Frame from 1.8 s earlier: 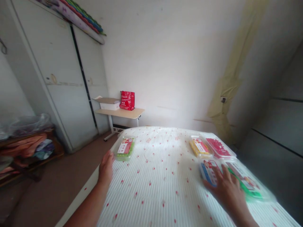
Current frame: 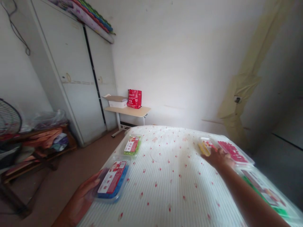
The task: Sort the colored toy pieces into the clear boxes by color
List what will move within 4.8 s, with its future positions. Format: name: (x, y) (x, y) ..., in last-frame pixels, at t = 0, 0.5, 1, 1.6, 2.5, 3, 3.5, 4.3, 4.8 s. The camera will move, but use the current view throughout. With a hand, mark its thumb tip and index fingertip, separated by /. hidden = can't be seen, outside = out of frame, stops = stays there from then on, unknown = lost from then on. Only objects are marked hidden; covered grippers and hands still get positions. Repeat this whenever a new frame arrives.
clear box of yellow pieces: (206, 147) (182, 148) (152, 145) stops
clear box for green gears: (263, 195) (263, 195) (263, 195) (263, 195) (190, 186) (154, 181) (140, 181) stops
clear lid with label: (263, 189) (263, 189) (263, 189) (263, 189) (190, 180) (154, 175) (140, 175) stops
clear box for red pieces: (234, 154) (234, 154) (234, 154) (234, 154) (234, 154) (234, 154) (234, 154) (230, 152) (220, 160)
plain clear lid: (235, 151) (235, 151) (235, 151) (235, 151) (235, 151) (235, 151) (235, 151) (231, 149) (222, 157)
red toy pieces: (233, 153) (233, 153) (233, 153) (233, 153) (233, 153) (233, 153) (233, 153) (229, 151) (220, 160)
green toy gears: (263, 197) (263, 197) (263, 197) (263, 197) (190, 188) (153, 184) (139, 184) stops
left hand: (101, 180)/(107, 170) (102, 179)/(107, 170) (103, 168)/(108, 160) (114, 156)/(117, 149) (115, 158)/(117, 149) (115, 159)/(117, 149) (114, 160)/(116, 150) (109, 162)/(112, 153) (106, 166)/(110, 156)
right hand: (201, 153)/(211, 149) (179, 154)/(184, 149) (141, 154)/(151, 147) (143, 159)/(150, 145) unknown

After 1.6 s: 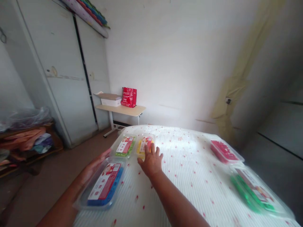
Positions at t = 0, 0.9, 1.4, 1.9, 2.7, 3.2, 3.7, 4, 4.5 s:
clear box for green gears: (252, 192) (185, 186) (150, 183) (135, 184) stops
clear lid with label: (255, 185) (186, 180) (151, 177) (136, 177) stops
clear box for red pieces: (225, 153) (225, 153) (225, 153) (225, 153) (223, 151) (215, 159) outside outside outside
plain clear lid: (227, 149) (227, 149) (227, 149) (227, 149) (225, 148) (217, 156) outside outside outside
red toy pieces: (224, 152) (224, 152) (224, 152) (224, 152) (223, 150) (215, 159) outside outside outside
green toy gears: (249, 194) (183, 189) (149, 186) (134, 187) stops
left hand: (107, 157)/(111, 150) (108, 160)/(110, 150) (108, 161)/(110, 150) (108, 162)/(110, 151) (102, 164)/(105, 154) (98, 169)/(102, 157) (78, 191)/(87, 180) (74, 197)/(81, 187) outside/(69, 211)

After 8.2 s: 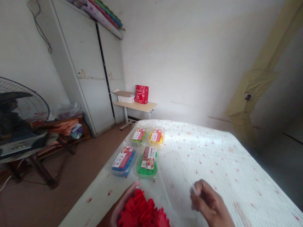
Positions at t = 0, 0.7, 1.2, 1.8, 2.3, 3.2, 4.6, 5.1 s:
clear box for red pieces: hidden (177, 169) (191, 172) (194, 171) (186, 164) (185, 142) (186, 139) (186, 139)
plain clear lid: (176, 183) (215, 170) (211, 173) (210, 175) (211, 171) (218, 157) (124, 196) (120, 198)
red toy pieces: hidden (189, 177) (205, 185) (208, 184) (200, 175) stops
right hand: (194, 192)/(198, 199) (227, 190)/(229, 195) (223, 191)/(224, 194) (220, 192)/(218, 191) (225, 190)/(224, 188) (229, 170)/(228, 169) (178, 197)/(174, 195) (152, 180)/(152, 180)

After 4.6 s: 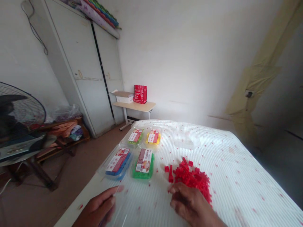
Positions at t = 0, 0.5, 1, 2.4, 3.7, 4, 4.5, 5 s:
clear box for green gears: (143, 165) (142, 165) (148, 169) (172, 170) (174, 174) (175, 173) (192, 175) (202, 169)
clear lid with label: (144, 160) (144, 160) (149, 162) (182, 167) (180, 168) (189, 163) (211, 159) (221, 158)
green toy gears: (143, 168) (141, 168) (146, 172) (172, 170) (173, 174) (174, 174) (192, 175) (203, 191)
left hand: (120, 193)/(123, 188) (102, 199)/(109, 193) (113, 202)/(116, 194) (176, 172)/(164, 156) (170, 167)/(173, 163) (173, 169)/(171, 158) (193, 170)/(180, 152) (205, 170)/(187, 145)
right hand: (172, 205)/(169, 202) (147, 184)/(147, 184) (162, 183)/(158, 187) (187, 190)/(193, 198) (192, 190)/(186, 176) (199, 180)/(200, 181) (218, 178)/(226, 185) (228, 181)/(235, 188)

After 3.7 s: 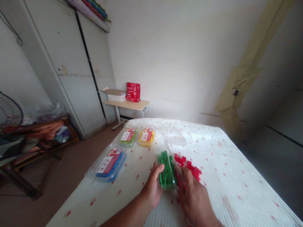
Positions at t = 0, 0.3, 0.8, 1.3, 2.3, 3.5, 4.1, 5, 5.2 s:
clear box for green gears: (167, 171) (167, 170) (184, 170) (193, 164) (151, 169) (151, 198) (145, 192) (144, 196) (145, 196)
clear lid with label: (173, 165) (181, 159) (201, 155) (210, 153) (160, 167) (152, 190) (147, 183) stops
green toy gears: (166, 172) (167, 171) (184, 170) (194, 185) (190, 178) stops
left hand: (164, 165)/(166, 160) (166, 166)/(165, 156) (185, 166)/(173, 150) (197, 165)/(180, 142) (149, 170)/(151, 157) unknown
right hand: (184, 185)/(179, 173) (191, 175)/(192, 176) (209, 171)/(215, 178) (217, 174)/(223, 180) (176, 200)/(162, 170) (160, 193)/(163, 193) (159, 205)/(158, 176) (156, 226)/(143, 199) (155, 226)/(144, 201)

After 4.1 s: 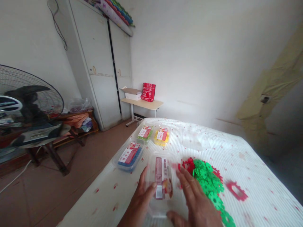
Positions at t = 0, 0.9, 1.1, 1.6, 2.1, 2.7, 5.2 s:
clear lid with label: (163, 178) (162, 180) (163, 180) (161, 178) (163, 174) (162, 175) (108, 206)
left hand: (154, 182)/(147, 166) (150, 175)/(156, 172) (150, 175)/(153, 169) (145, 172)/(150, 168) (145, 176)/(151, 169) (151, 179)/(148, 171) (89, 206)/(94, 198)
right hand: (175, 202)/(176, 174) (171, 220)/(161, 193) (172, 219)/(162, 194) (174, 216)/(165, 209) (177, 202)/(170, 196) (183, 188)/(179, 179) unknown

